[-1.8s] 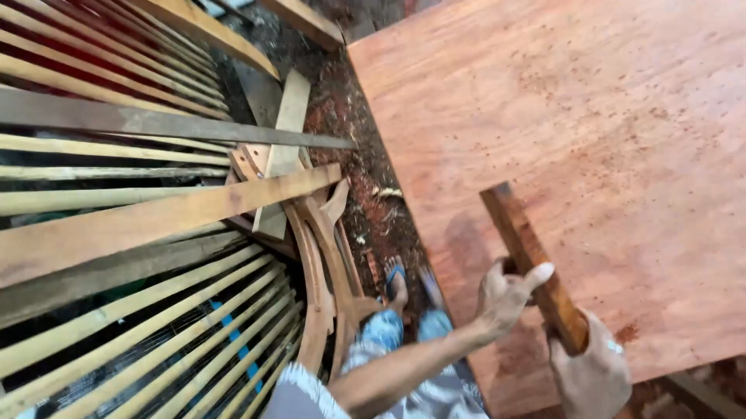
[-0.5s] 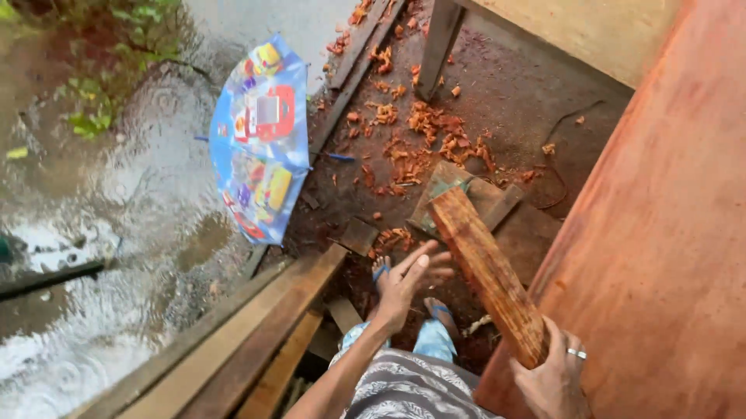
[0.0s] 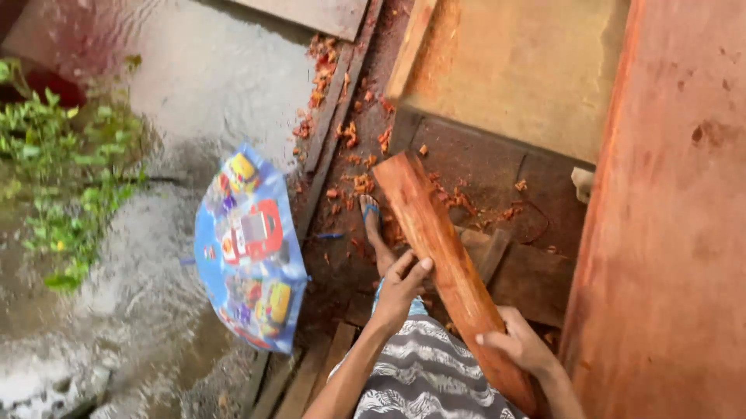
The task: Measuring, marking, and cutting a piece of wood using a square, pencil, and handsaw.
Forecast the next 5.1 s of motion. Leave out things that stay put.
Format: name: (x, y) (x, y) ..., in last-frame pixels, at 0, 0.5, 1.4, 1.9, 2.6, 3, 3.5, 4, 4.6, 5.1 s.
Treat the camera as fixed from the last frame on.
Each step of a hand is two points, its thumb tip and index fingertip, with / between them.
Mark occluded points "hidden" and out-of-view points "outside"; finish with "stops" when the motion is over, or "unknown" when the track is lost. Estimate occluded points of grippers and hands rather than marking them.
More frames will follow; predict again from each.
short reddish-brown wooden plank: (455, 279) (380, 36) outside outside outside outside outside outside outside outside
left hand: (429, 260)/(436, 250) (352, 16)/(360, 28) outside outside outside outside outside outside outside outside
right hand: (476, 337)/(465, 327) (400, 74)/(410, 59) outside outside outside outside outside outside outside outside

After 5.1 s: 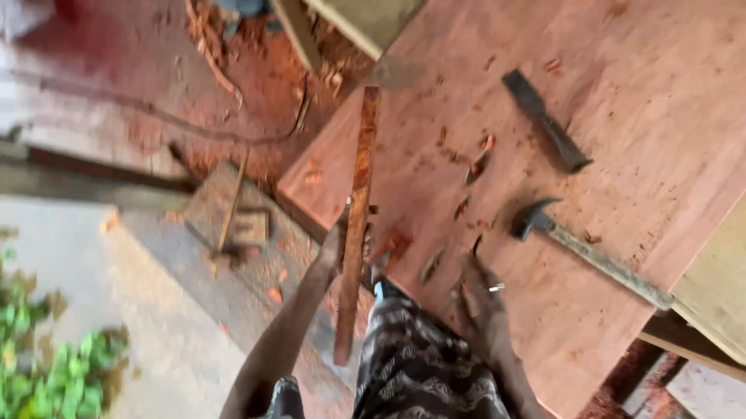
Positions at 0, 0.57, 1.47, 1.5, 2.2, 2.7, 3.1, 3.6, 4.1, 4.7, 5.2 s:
short reddish-brown wooden plank: (357, 221) (371, 162) (471, 94) (470, 95) (443, 75) (448, 81) (455, 99) (463, 158) (535, 198) (482, 246) (477, 240)
left hand: (352, 206)/(374, 210) (365, 149)/(394, 161) (453, 74)/(469, 86) (459, 65)/(472, 85) (442, 73)/(459, 66) (443, 79)/(465, 84) (439, 99)/(465, 110) (466, 172)/(459, 171) (552, 238)/(562, 208) (483, 288)/(475, 266) (430, 253)/(407, 231)
right hand: (456, 294)/(464, 262) (432, 65)/(430, 26) (439, 138)/(463, 134) (452, 128)/(464, 133) (422, 85)/(452, 67) (428, 89)/(462, 68) (444, 129)/(469, 116) (465, 264)/(479, 234) (551, 333)/(584, 294) (519, 333)/(551, 302) (540, 299)/(561, 268)

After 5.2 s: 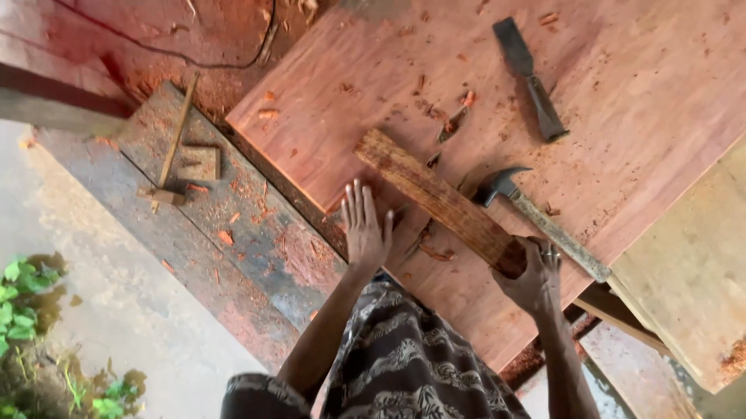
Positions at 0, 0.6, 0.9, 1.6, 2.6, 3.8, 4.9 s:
short reddish-brown wooden plank: (441, 203) (433, 218) (442, 227) (297, 134) (310, 275) (308, 278) (314, 234)
claw hammer: (543, 223) (543, 223) (543, 223) (543, 223) (543, 223) (543, 223) (540, 277)
left hand: (390, 212)/(367, 187) (407, 275)/(407, 269) (349, 226)/(362, 206) (279, 133)/(273, 115) (297, 239)/(303, 232) (303, 239)/(304, 230) (318, 209)/(321, 192)
right hand: (493, 268)/(518, 240) (479, 297)/(506, 270) (466, 312)/(497, 288) (430, 231)/(448, 223) (371, 206)/(375, 196) (467, 196)/(469, 195) (527, 257)/(541, 249)

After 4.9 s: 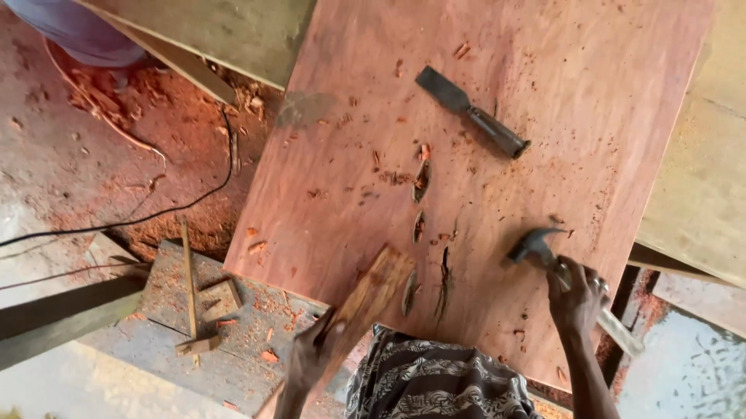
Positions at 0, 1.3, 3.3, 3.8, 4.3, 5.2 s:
short reddish-brown wooden plank: (346, 326) (343, 225) (338, 240) (338, 240) (338, 240) hidden
claw hammer: (574, 285) hidden hidden (575, 279) (595, 302) (696, 265)
left hand: (337, 328)/(333, 305) (398, 171)/(389, 162) (275, 235)/(259, 215) (357, 264)/(366, 229) (352, 262)/(364, 226) (730, 350)/(738, 335)
right hand: (551, 273)/(561, 259) outside unknown

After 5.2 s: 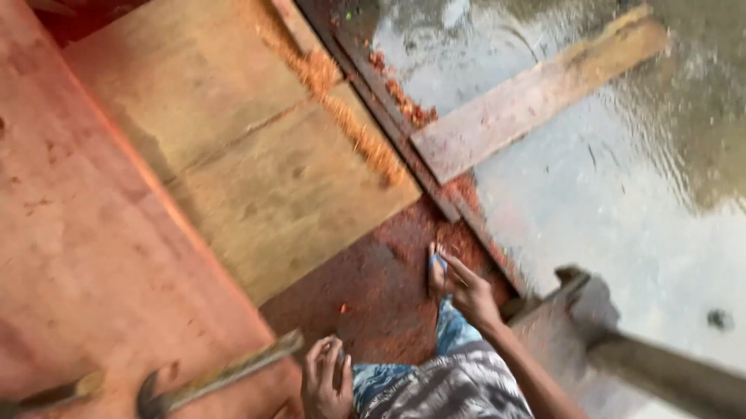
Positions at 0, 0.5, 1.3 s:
left hand: (345, 354)/(339, 337) (394, 199)/(367, 193) (314, 73)/(314, 95)
right hand: (452, 276)/(445, 255) (527, 151)/(531, 163) outside

